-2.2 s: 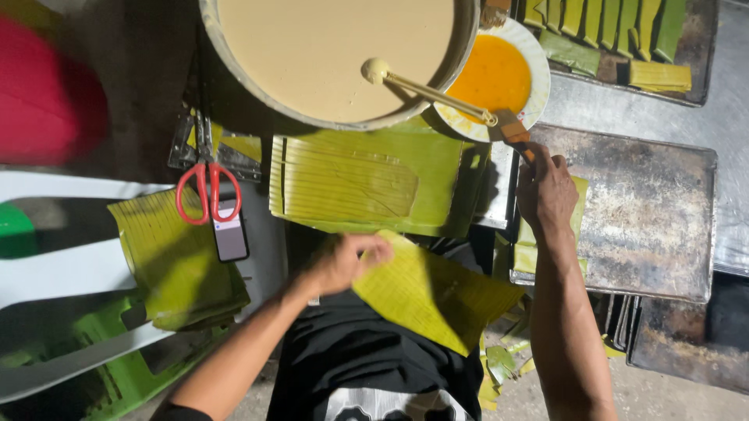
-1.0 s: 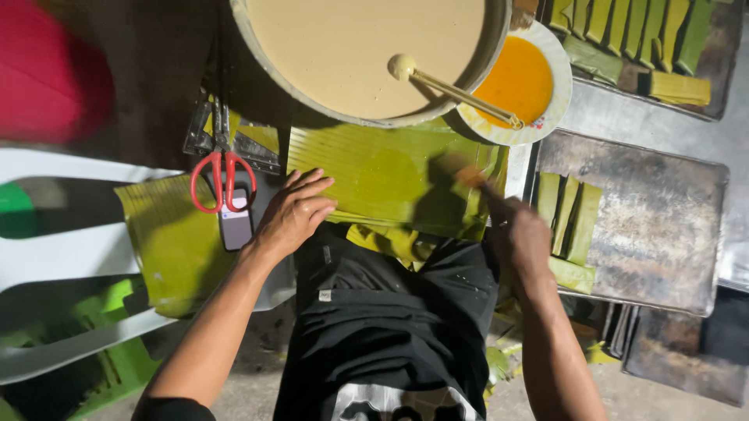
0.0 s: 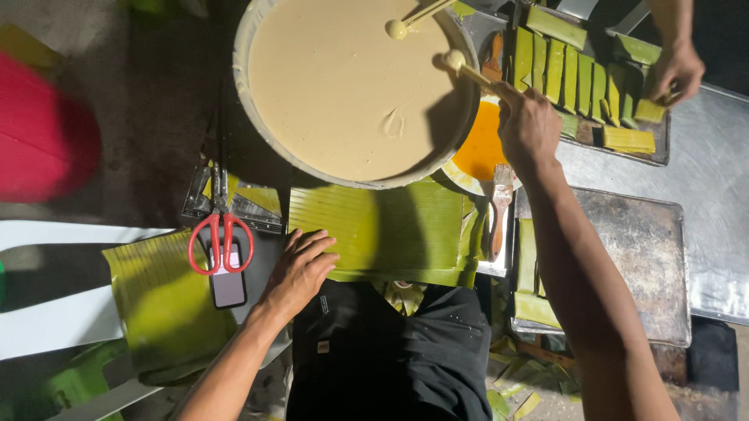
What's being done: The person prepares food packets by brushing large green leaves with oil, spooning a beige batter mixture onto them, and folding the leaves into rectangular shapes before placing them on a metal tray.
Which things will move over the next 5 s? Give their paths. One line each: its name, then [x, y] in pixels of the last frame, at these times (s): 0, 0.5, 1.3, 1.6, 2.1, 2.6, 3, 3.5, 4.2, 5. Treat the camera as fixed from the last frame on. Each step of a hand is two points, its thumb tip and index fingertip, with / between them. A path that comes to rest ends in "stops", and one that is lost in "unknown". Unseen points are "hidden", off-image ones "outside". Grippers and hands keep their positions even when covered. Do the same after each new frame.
long pale yellow spoon: [480, 78] [418, 243] [436, 158] stops
banana leaf wrapper: [380, 234] [386, 236] [387, 238] [392, 236] [398, 226] [379, 230] [375, 241] [397, 237] [404, 236] [552, 272]
left hand: [330, 267]/[335, 257] [333, 265]/[336, 256] [340, 260]/[338, 257] [345, 259]/[337, 251] [344, 233]/[344, 220] [333, 231]/[339, 227] [330, 248]/[325, 231] [365, 226]/[356, 202] [381, 245]/[377, 238] [414, 251]/[407, 223]
right hand: [504, 97]/[497, 82] [452, 256]/[435, 240] [458, 268]/[455, 253] [468, 244]/[467, 235] [461, 224]/[466, 215] [408, 230]/[400, 221] [418, 265]/[426, 230] [430, 254]/[436, 227] [429, 226]/[439, 222] [558, 274]/[554, 268]

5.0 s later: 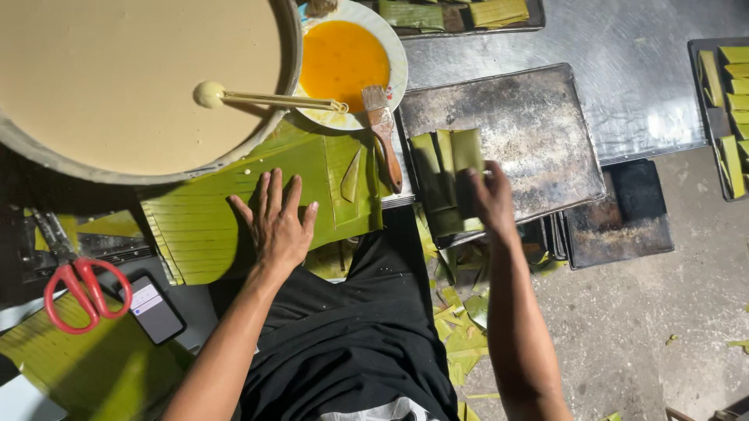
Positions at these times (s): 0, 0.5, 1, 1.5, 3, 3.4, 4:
wooden-handled pastry brush: [382, 134] [382, 134] [365, 132] [311, 208] [378, 136] stops
long pale yellow spoon: [269, 99] [269, 99] [269, 99] [269, 99] [307, 211] [315, 217] [259, 101]
banana leaf wrapper: [468, 170] [488, 164] stops
banana leaf wrapper: [252, 210] [252, 210] [252, 210] [252, 210] [271, 214] [275, 220] [283, 207]
left hand: [314, 204]/[296, 178] [257, 271]/[250, 249] [239, 263]/[240, 255] [235, 261]/[233, 253] [254, 264]/[245, 261] [259, 274]/[251, 270] [247, 223]/[227, 196]
right hand: [471, 170]/[470, 164] [448, 167]/[466, 146] [400, 152]/[390, 135] [348, 212]/[339, 202] [346, 211]/[317, 203] [359, 226]/[334, 210] [291, 165]/[284, 159]

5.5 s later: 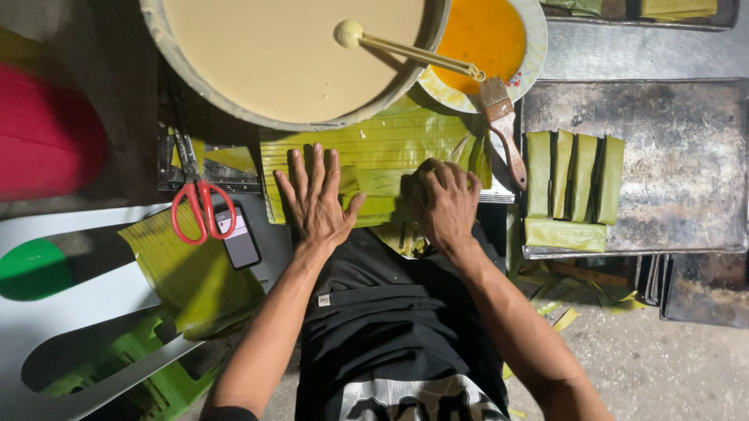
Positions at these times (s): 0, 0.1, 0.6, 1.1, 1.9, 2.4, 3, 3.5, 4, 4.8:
wooden-handled pastry brush: [502, 129] [502, 129] [502, 129] [502, 129] [502, 129] [490, 115] [479, 115] [398, 181] [491, 132] [487, 128]
long pale yellow spoon: [407, 53] [407, 53] [407, 53] [407, 53] [407, 53] [407, 53] [407, 53] [407, 53] [407, 53] outside
banana leaf wrapper: [380, 184] [382, 183] [386, 183] [406, 181] [554, 127] [560, 115] stops
ribbed yellow-green banana leaf: [374, 146] [374, 146] [374, 146] [374, 146] [374, 146] [351, 179] [366, 237] [387, 254] stops
left hand: [356, 192]/[332, 154] [352, 188]/[338, 153] [348, 198]/[353, 186] [370, 157]/[372, 149] [518, 149]/[524, 140] [283, 207]/[292, 194] [334, 262]/[334, 274] [311, 224]/[315, 210] [312, 226]/[315, 210] [313, 213]/[313, 200]
right hand: [414, 192]/[422, 172] [421, 195]/[440, 169] [409, 173]/[420, 168] [454, 195]/[445, 165] [603, 119]/[630, 104] [510, 151]/[503, 123] [503, 152]/[499, 121] [414, 214]/[398, 185] [491, 166]/[492, 140] outside

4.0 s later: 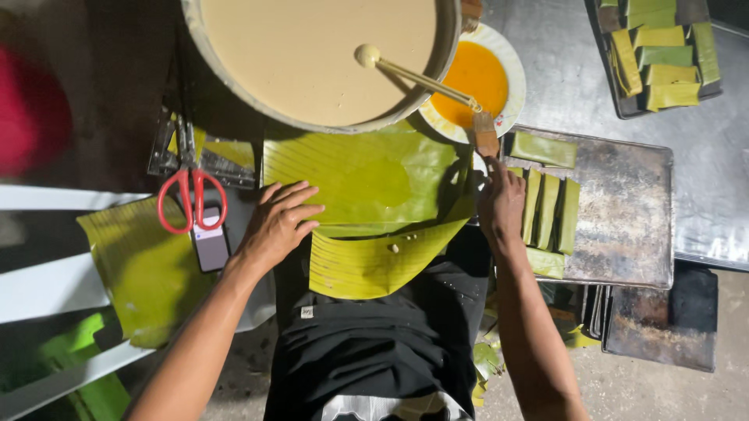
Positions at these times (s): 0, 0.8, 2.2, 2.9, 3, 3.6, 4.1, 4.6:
long pale yellow spoon: [417, 78] outside [385, 76] [397, 85] stops
banana leaf wrapper: [365, 178] [365, 178] [355, 149] [354, 158] [357, 160] [352, 171] [364, 166] [376, 172]
left hand: [314, 224]/[319, 208] [317, 211]/[319, 198] [299, 157]/[304, 141] [314, 171]/[314, 145] [312, 173]/[316, 158] [304, 180]/[300, 175] [323, 156]/[313, 141] [344, 178]/[322, 140]
right hand: [486, 177]/[488, 154] [497, 17]/[485, 3] [404, 108]/[399, 96] [388, 156]/[389, 150] [392, 160]/[393, 154] [400, 184]/[394, 155] [385, 198]/[397, 157] [402, 184]/[417, 157]

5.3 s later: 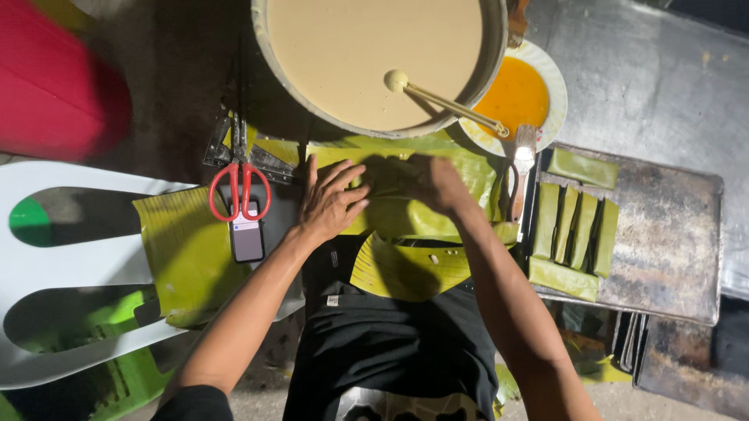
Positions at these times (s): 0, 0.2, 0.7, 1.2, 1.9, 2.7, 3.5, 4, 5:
red-handled scissor tongs: [239, 143] [239, 143] [239, 143] [222, 137] [572, 281] [572, 354] [568, 381] outside [654, 248]
banana leaf wrapper: [396, 179] [393, 184] [485, 216] [599, 232] [618, 240] stops
dark scorched metal tray: [693, 363] [693, 363] [693, 363] [693, 363] [693, 363] [693, 363] [696, 384] outside outside
left hand: [362, 203]/[365, 191] [358, 197]/[369, 186] [302, 151]/[298, 127] [247, 184]/[183, 137] [553, 409]/[557, 320] [433, 325]/[431, 293] [409, 319]/[418, 294] [442, 329]/[454, 311] [354, 225]/[363, 197]
right hand: [404, 183]/[410, 166] [402, 211]/[398, 180] [490, 232]/[495, 215] [599, 239]/[630, 238] [521, 363]/[532, 335] [529, 350]/[525, 353] [522, 376]/[512, 378] outside [599, 271]/[593, 280]

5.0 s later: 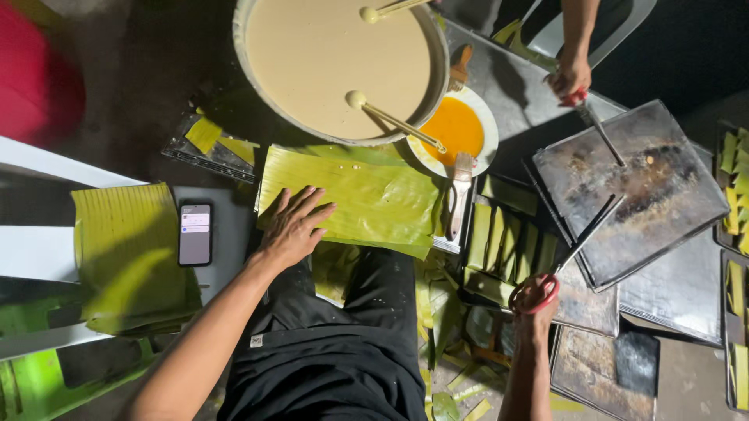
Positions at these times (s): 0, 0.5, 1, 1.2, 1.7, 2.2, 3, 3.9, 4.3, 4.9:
wooden-handled pastry brush: [459, 193] [459, 193] [459, 193] [459, 193] [463, 172] [469, 173] [470, 169] [374, 203] [463, 179] [465, 184]
long pale yellow spoon: [394, 122] [394, 122] [394, 122] [394, 122] [394, 122] [394, 122] [394, 122] [394, 122] [394, 122] [434, 68]
red-handled scissor tongs: [576, 249] [545, 209] [506, 219] [406, 226] [149, 142] [203, 143] stops
banana leaf wrapper: hidden hidden [386, 194] [386, 194] [386, 194] [386, 194] [386, 194] [386, 194] [386, 194] [348, 185]
yellow-green banana leaf sheet: [351, 201] [351, 201] [384, 271] [365, 259] hidden hidden hidden hidden hidden hidden
narrow ribbed leaf strip: hidden hidden [320, 185] [320, 185] [320, 185] [320, 185] [343, 190] [343, 291] hidden hidden
dark scorched metal tray: [632, 191] [528, 70] stops
left hand: [323, 232]/[333, 205] [324, 243]/[331, 226] [356, 297]/[349, 290] [392, 274]/[393, 257] [184, 167]/[185, 168] [285, 187]/[280, 174] [352, 235]/[351, 226] [315, 234]/[325, 214] [317, 224]/[320, 215] [314, 222]/[315, 213]
right hand: [536, 272]/[531, 281] [521, 243]/[518, 250] [462, 273]/[461, 281] [395, 282]/[402, 278] [427, 199]/[445, 178] [478, 187]/[474, 178] [479, 185]/[478, 174] [385, 235]/[383, 216] [466, 201]/[469, 188] [470, 103]/[459, 89]

